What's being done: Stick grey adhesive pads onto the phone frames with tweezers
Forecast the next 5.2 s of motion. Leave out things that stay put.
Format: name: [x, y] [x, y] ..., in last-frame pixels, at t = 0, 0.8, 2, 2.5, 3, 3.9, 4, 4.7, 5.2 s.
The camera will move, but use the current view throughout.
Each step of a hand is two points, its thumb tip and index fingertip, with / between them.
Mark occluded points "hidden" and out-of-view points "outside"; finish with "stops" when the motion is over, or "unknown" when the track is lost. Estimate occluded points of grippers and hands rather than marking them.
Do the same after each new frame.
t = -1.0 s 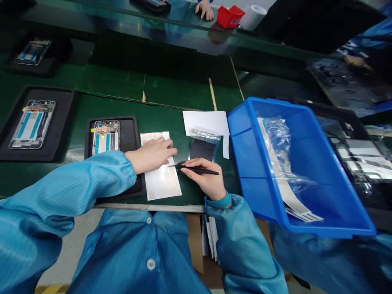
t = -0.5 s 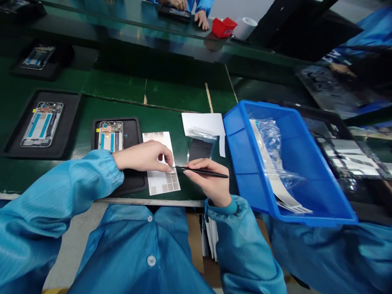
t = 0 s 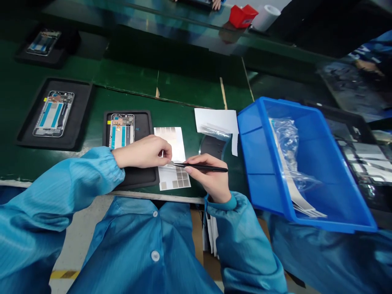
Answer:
black tweezers: [202, 167] [162, 138] [144, 135] [144, 135] [144, 135] [144, 136] [144, 136] [145, 135] [173, 156]
white sheet of grey adhesive pads: [171, 158] [171, 144] stops
small grey adhesive pad: [171, 164] [136, 143] [122, 142] [122, 141] [122, 141] [122, 141] [123, 141] [125, 142] hidden
left hand: [166, 158]/[168, 163] [132, 173]/[133, 166] [119, 156]/[119, 144] [119, 155]/[118, 144] [119, 156]/[118, 144] [118, 156]/[119, 144] [119, 156]/[121, 144] [119, 156]/[124, 144] [118, 158]/[126, 148]
right hand: [184, 167]/[189, 164] [146, 138]/[152, 139] [128, 138]/[134, 139] [128, 139]/[133, 139] [128, 139]/[134, 139] [129, 139]/[134, 140] [129, 139]/[134, 140] [132, 137]/[135, 138] [153, 155]/[158, 155]

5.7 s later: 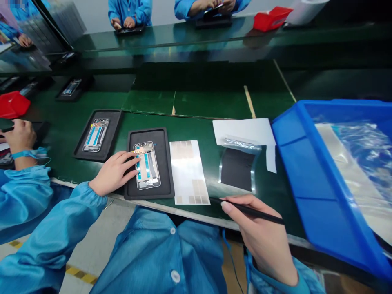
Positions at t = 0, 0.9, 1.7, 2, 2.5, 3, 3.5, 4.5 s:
black tweezers: [250, 212] [301, 186] [307, 188] [309, 186] [308, 185] [312, 176] [202, 150] [158, 143]
thin black adhesive strip: hidden hidden hidden hidden hidden hidden [177, 151] [144, 153]
left hand: [138, 170]/[142, 159] [240, 153]/[244, 148] [254, 153]/[247, 152] [258, 157]/[244, 156] [256, 158]/[242, 157] [242, 154]/[232, 151] [140, 139]/[142, 137] [135, 155]/[141, 152]
right hand: [222, 202]/[227, 201] [278, 174]/[282, 172] [282, 175]/[290, 172] [283, 172]/[291, 168] [282, 171]/[288, 169] [280, 162]/[284, 162] [186, 148]/[191, 149] [144, 146]/[150, 148]

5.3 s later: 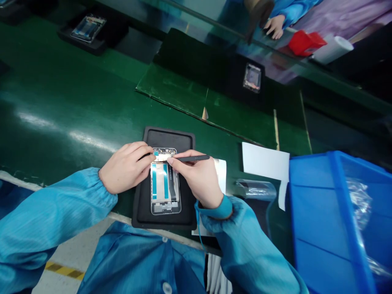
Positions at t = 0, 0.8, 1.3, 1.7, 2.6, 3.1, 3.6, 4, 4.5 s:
black tweezers: [188, 158] [211, 168] [226, 182] [229, 183] [232, 184] [238, 185] [246, 186] [317, 221] [252, 252]
black tray with phone frame: [165, 179] [165, 179] [154, 179] [101, 136] [86, 125] stops
black tray with phone frame: [250, 79] [250, 79] [250, 79] [250, 79] [235, 80] [201, 80] [190, 88] [148, 165] [162, 174]
left hand: [150, 164]/[156, 159] [149, 170]/[160, 163] [136, 162]/[125, 169] [112, 103]/[103, 102] [215, 85]/[215, 79] [181, 67]/[173, 70] [170, 69]/[167, 65] [168, 115]/[171, 113] [207, 178]/[214, 174]
right hand: [168, 158]/[172, 158] [189, 163]/[192, 162] [213, 177]/[212, 176] [218, 181]/[216, 179] [224, 180]/[222, 179] [228, 181]/[220, 179] [237, 182]/[229, 178] [294, 210]/[288, 203] [227, 244]/[229, 237]

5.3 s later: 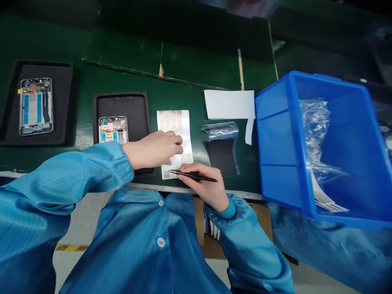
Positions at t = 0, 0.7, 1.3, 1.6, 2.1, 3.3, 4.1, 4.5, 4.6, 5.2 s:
black tweezers: [195, 176] [196, 176] [184, 163] [157, 162] [154, 159] [144, 128] [146, 132] [145, 132] [145, 132] [152, 135]
small grey adhesive pad: [166, 174] [167, 173] [145, 167] [124, 168] [126, 165] [123, 136] [124, 137] [124, 137] [124, 137] [126, 140]
left hand: [169, 161]/[177, 155] [169, 161]/[176, 154] [129, 157]/[133, 157] [120, 165]/[124, 164] [119, 162]/[121, 164] [118, 168]/[120, 154] [116, 155]/[114, 142] [116, 156]/[114, 143] [116, 155]/[115, 142] [119, 154]/[124, 139]
right hand: [178, 176]/[181, 173] [180, 177]/[183, 175] [161, 165]/[168, 161] [136, 168]/[143, 163] [134, 163]/[141, 158] [125, 132]/[132, 133] [128, 134]/[133, 134] [127, 134]/[132, 135] [127, 134]/[132, 135] [134, 136]/[139, 135]

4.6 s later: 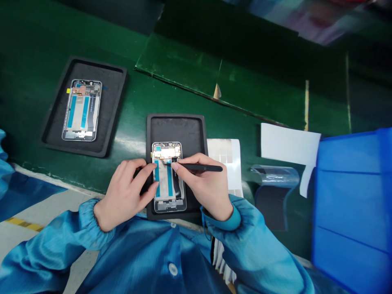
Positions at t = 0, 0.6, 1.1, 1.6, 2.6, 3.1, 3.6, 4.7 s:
black tweezers: [197, 167] [210, 177] [266, 228] [333, 248] [356, 233] [354, 232] [390, 241] [197, 151]
black tray with phone frame: [176, 167] [176, 167] [176, 167] [185, 179] [175, 167] stops
thin black adhesive strip: hidden hidden hidden hidden hidden hidden [311, 201] [165, 158]
left hand: [153, 182]/[154, 165] [156, 181]/[164, 163] [154, 189]/[160, 169] [194, 192]/[196, 174] [297, 194]/[282, 187] [298, 196]/[277, 186] [283, 187]/[289, 169] [152, 170]/[159, 156]
right hand: [173, 163]/[178, 164] [185, 170]/[189, 170] [231, 213]/[234, 211] [300, 230]/[302, 224] [323, 216]/[340, 217] [323, 213]/[337, 215] [341, 214]/[346, 213] [170, 154]/[177, 153]

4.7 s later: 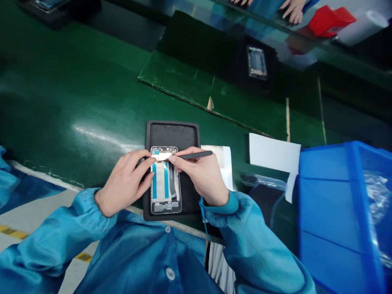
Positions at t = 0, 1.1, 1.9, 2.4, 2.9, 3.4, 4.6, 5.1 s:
black tweezers: [192, 155] [192, 155] [192, 155] [192, 155] [222, 165] [241, 176] [251, 178] [281, 194]
black tray with phone frame: [172, 171] [172, 171] [172, 171] [172, 171] [172, 171] [168, 171] [162, 129] [162, 129]
black tray with phone frame: [257, 63] [257, 63] [257, 63] [257, 63] [257, 63] [257, 63] [257, 54] [194, 70]
left hand: [150, 171]/[157, 159] [150, 172]/[157, 160] [150, 172]/[156, 159] [151, 172]/[157, 159] [152, 176]/[159, 161] [137, 157]/[129, 164] [257, 82]/[251, 77] [183, 62]/[181, 56]
right hand: [168, 157]/[174, 157] [168, 156]/[175, 156] [168, 156]/[174, 157] [167, 156]/[174, 156] [196, 161]/[201, 160] [227, 171]/[225, 169] [243, 175]/[241, 175] [271, 190]/[262, 186]

